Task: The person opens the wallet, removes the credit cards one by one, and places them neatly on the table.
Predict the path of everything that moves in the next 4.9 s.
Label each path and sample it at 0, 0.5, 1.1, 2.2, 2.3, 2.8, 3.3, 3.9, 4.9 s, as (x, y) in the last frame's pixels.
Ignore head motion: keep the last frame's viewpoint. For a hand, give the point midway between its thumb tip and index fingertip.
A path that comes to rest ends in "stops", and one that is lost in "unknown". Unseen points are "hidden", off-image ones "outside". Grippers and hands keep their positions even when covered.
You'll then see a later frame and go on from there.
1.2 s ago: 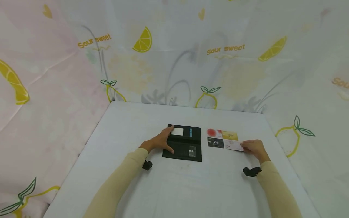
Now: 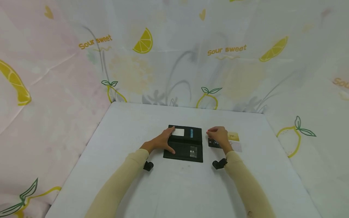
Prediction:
blue card: (192, 133) (192, 133) (191, 132) (191, 131) (191, 131) (195, 131) (195, 131) (204, 132) (217, 150)
right hand: (206, 132) (191, 132) (188, 131) (188, 131) (188, 131) (196, 131) (196, 130) (208, 130) (221, 147)

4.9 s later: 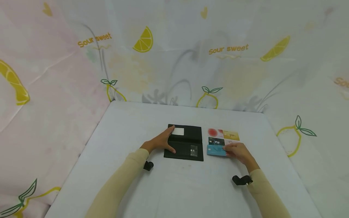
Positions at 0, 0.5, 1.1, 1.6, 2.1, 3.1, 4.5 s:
right hand: (221, 148) (221, 155) (221, 156) (208, 147) (196, 148) (194, 148) (201, 148)

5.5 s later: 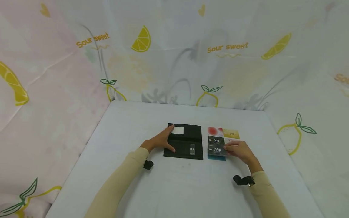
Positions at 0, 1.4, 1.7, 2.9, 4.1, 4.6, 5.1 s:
black VIP card: (216, 150) (237, 157) stops
right hand: (222, 147) (240, 156) (239, 156) (194, 147) (192, 146) (192, 146) (197, 146)

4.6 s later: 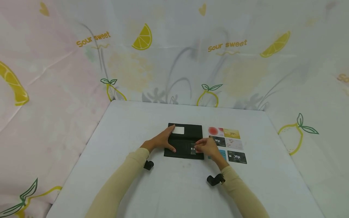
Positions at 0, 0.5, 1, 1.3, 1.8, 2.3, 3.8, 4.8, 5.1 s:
black VIP card: (195, 148) (197, 148) (198, 148) (203, 148) (222, 141) (248, 133) (244, 135) (248, 136) (248, 136)
right hand: (193, 146) (198, 145) (202, 146) (209, 146) (228, 137) (253, 131) (239, 128) (191, 147) (190, 146)

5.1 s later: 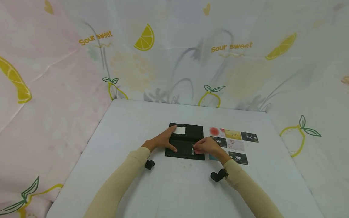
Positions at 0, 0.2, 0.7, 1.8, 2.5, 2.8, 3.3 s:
black VIP card: (193, 149) (194, 149) (196, 149) (197, 149) (210, 145) (229, 142) (250, 147)
right hand: (192, 147) (191, 147) (194, 147) (196, 147) (216, 142) (234, 141) (258, 147)

